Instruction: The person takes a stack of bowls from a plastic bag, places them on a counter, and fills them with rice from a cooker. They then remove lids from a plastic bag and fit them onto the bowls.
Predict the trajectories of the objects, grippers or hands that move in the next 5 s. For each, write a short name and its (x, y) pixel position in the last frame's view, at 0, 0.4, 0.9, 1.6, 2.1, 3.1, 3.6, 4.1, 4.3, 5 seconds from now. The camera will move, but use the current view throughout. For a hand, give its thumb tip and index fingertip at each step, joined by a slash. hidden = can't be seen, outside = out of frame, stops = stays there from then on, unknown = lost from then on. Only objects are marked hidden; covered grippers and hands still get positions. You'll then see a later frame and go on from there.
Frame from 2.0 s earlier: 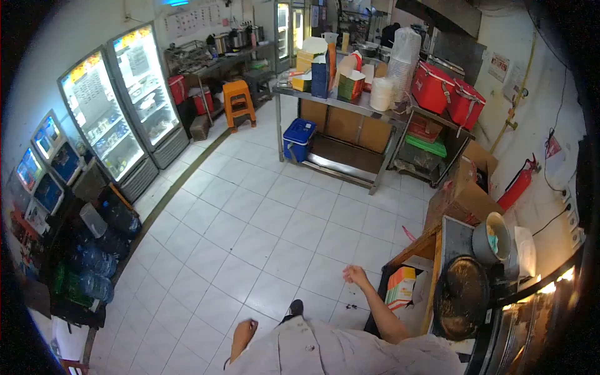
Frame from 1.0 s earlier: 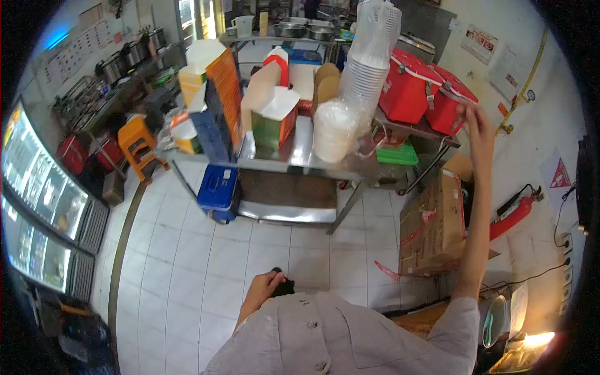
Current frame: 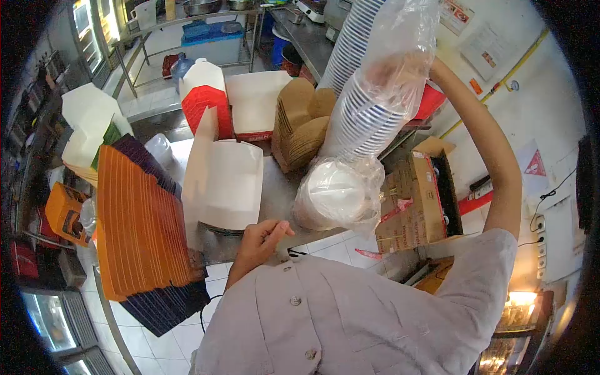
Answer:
tall stack of paper bowls: (350, 45) (350, 45) (350, 45) (316, 60) (346, 60) hidden hidden (358, 53) (359, 52) (350, 52)
left hand: (283, 225)/(287, 236) (297, 216)/(292, 231) (298, 219)/(294, 230) (327, 67)/(284, 40) (401, 24)/outside unknown
right hand: (389, 65)/(380, 60) (404, 80)/(395, 71) (390, 121)/(383, 101) (384, 135)/(378, 104) (400, 102)/(400, 81) unknown

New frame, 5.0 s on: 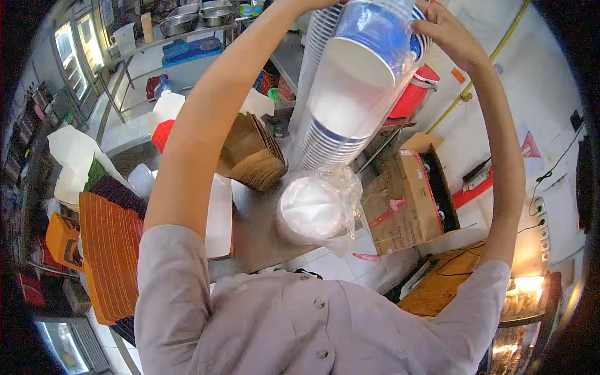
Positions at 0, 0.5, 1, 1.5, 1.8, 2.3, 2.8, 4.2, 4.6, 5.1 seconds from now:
blue paper bowl: (373, 42) (402, 22) (475, 24) (492, 189) (402, 274) outside hidden (28, 215) (29, 204) (28, 193)
tall stack of paper bowls: (313, 61) (310, 56) (303, 58) (308, 45) (308, 45) (308, 45) hidden hidden hidden hidden
left hand: outside outside outside (352, 33)/(351, 26) (362, 310)/(324, 223) unknown
right hand: (409, 29)/(395, 21) outside (524, 37)/(519, 18) (410, 252)/(414, 264) (392, 297)/(388, 305) outside unknown

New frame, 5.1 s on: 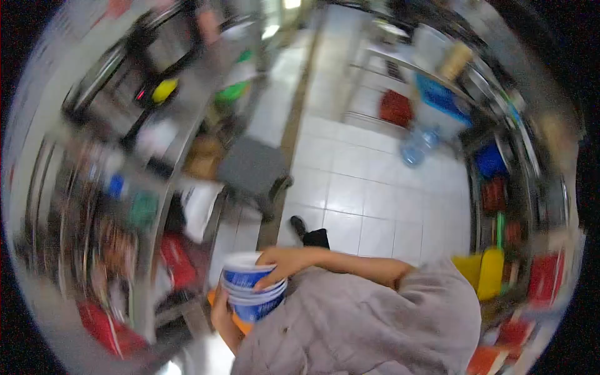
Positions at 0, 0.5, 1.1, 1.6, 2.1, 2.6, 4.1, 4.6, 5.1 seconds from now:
blue paper bowl: (250, 271) (237, 193) (239, 159) (242, 182) (217, 174) (180, 150) hidden (203, 81) (203, 81)
blue paper bowl: hidden hidden hidden (250, 208) (225, 207) (185, 190) (180, 72) (229, 45) (225, 57)
blue paper bowl: hidden hidden hidden hidden (227, 216) (180, 203) (183, 121) (180, 118) (166, 105)
blue paper bowl: hidden hidden hidden (258, 228) (241, 231) (189, 218) (196, 136) (197, 128) (183, 106)
left hand: (221, 287)/(230, 272) (211, 182)/(224, 182) (214, 159)/(226, 165) (224, 205)/(222, 205) (207, 219)/(202, 217) (156, 199)/(159, 193) (169, 124)/(168, 130) (168, 121)/(165, 129) (180, 105)/(164, 114)
right hand: (259, 289)/(262, 284) (250, 197)/(252, 202) (251, 156)/(252, 168) (258, 179)/(264, 186) (217, 160)/(220, 171) (174, 141)/(176, 143) (186, 63)/(184, 66) (229, 50)/(226, 45) (228, 60)/(223, 57)

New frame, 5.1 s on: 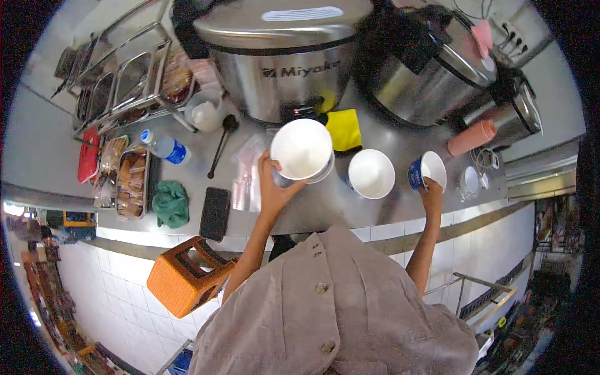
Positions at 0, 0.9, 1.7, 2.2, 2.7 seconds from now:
blue paper bowl: (427, 173) (418, 163) stops
blue paper bowl: (301, 149) (326, 197) stops
blue paper bowl: (313, 172) (303, 148) stops
left hand: (303, 181)/(276, 164) (300, 222)/(292, 197) (278, 202)/(275, 217) (298, 118)/(302, 103) (442, 3)/(427, 12)
right hand: (420, 188)/(423, 178) (419, 187)/(426, 169) (432, 267)/(430, 272) (517, 125)/(513, 124) (483, 50)/(484, 48)

